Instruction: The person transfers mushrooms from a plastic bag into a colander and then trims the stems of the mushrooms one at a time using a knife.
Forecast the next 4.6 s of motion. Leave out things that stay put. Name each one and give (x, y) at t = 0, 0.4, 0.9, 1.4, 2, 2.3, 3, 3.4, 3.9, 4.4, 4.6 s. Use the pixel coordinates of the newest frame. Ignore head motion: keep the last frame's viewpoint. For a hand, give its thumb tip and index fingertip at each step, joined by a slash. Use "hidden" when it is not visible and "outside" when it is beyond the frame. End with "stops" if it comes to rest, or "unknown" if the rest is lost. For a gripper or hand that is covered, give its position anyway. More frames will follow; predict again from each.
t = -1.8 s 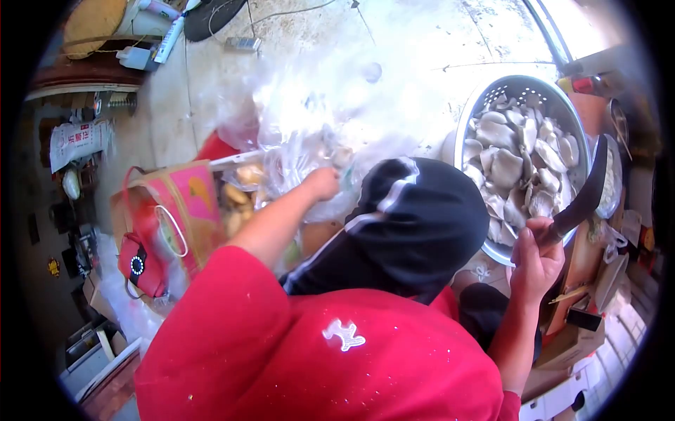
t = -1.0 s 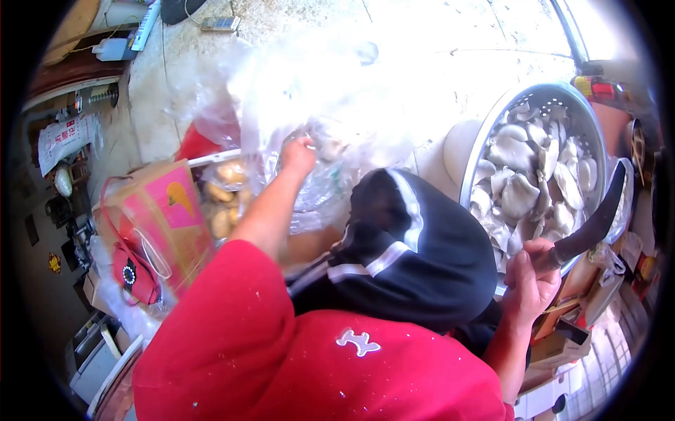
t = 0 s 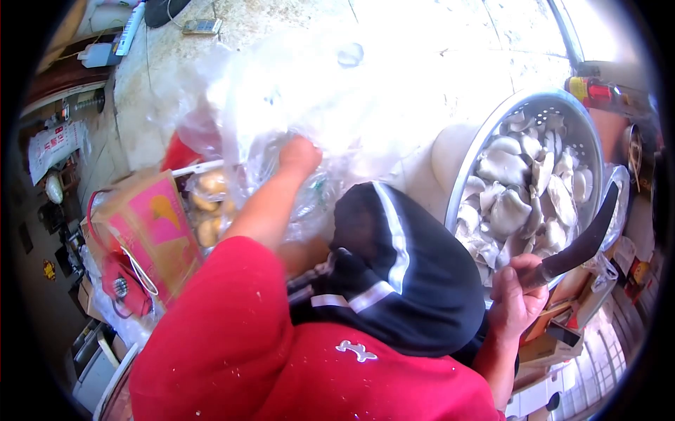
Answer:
curved knife with wooden handle: (578, 253) (582, 285) (573, 364) (551, 347) (549, 366) (573, 393) (584, 359) (589, 337) (559, 337) (538, 360) (531, 363)
oyster mushroom: (310, 168) (308, 177) (431, 326) (416, 300) (476, 411) (515, 416) (534, 384) (547, 354) (545, 359) (538, 379) (536, 382)
left hand: (312, 149)/(307, 146) (292, 157)/(306, 143) (448, 320)/(470, 307) (423, 300)/(451, 272) (470, 418)/(502, 393) outside/(541, 405) (539, 386)/(546, 377) (562, 344)/(567, 335) (560, 354)/(570, 340) (552, 374)/(561, 366) (547, 379)/(557, 372)
right hand: (508, 269)/(514, 261) (501, 301)/(511, 292) (497, 388)/(507, 377) (489, 379)/(496, 369) (484, 393)/(502, 379) (510, 414)/(530, 401) (544, 378)/(551, 363) (550, 356)/(559, 342) (530, 358)/(537, 357) (512, 377)/(526, 375) (504, 380)/(518, 379)

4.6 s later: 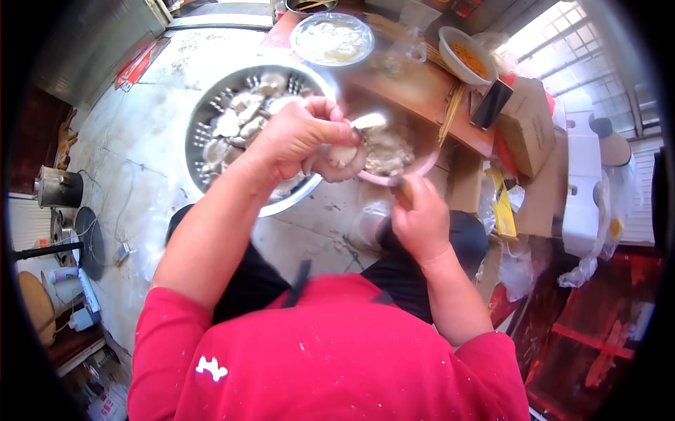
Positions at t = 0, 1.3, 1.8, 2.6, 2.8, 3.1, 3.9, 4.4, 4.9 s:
curved knife with wooden handle: (378, 158) (391, 161) (393, 158) (390, 155) (390, 156) (390, 166) (420, 130) (395, 135) (386, 121)
oyster mushroom: (340, 156) (364, 158) (357, 138) (347, 122) (348, 124) (365, 147) (372, 159) (357, 188) (324, 198)
left hand: (353, 136)/(341, 124) (377, 150)/(365, 134) (366, 132)/(348, 110) (356, 116)/(335, 96) (358, 122)/(338, 100) (376, 148)/(358, 126) (378, 171)/(368, 150) (368, 186)/(360, 166) (337, 189)/(324, 178)
right hand: (401, 198)/(402, 178) (396, 191)/(399, 181) (396, 193)/(397, 183) (398, 195)/(402, 181) (397, 196)/(401, 181) (393, 193)/(395, 181) (395, 175)/(397, 166) (380, 177)/(379, 178) (366, 172)/(369, 173)

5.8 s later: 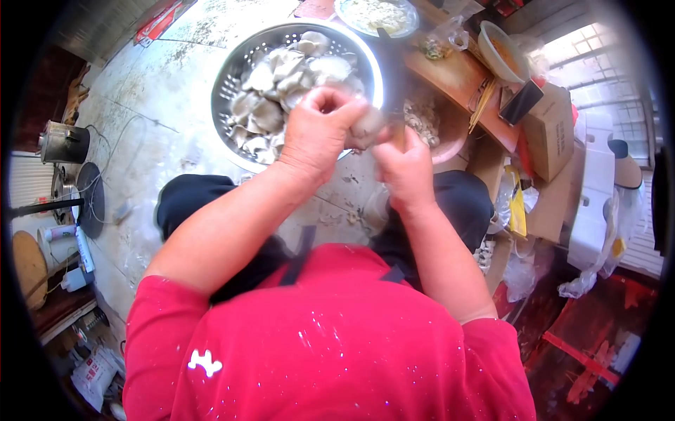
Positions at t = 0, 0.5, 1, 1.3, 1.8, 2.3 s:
curved knife with wooden handle: (393, 93) (396, 101) (381, 106) (377, 98) (374, 51) (354, 45)
oyster mushroom: (365, 126) (287, 62) hidden hidden hidden hidden
clear plastic bag: hidden hidden hidden (163, 214) (163, 214) (150, 196)
left hand: (363, 102)/(351, 107) (286, 47)/(279, 43) (134, 69)/(140, 48) (183, 197)/(184, 192) (193, 194)/(191, 195) (122, 138)/(126, 129)
right hand: (375, 144)/(382, 139) (381, 152)/(384, 149) (363, 150)/(371, 148) (354, 151)/(364, 152) (363, 110)/(370, 109) (347, 101)/(354, 99)

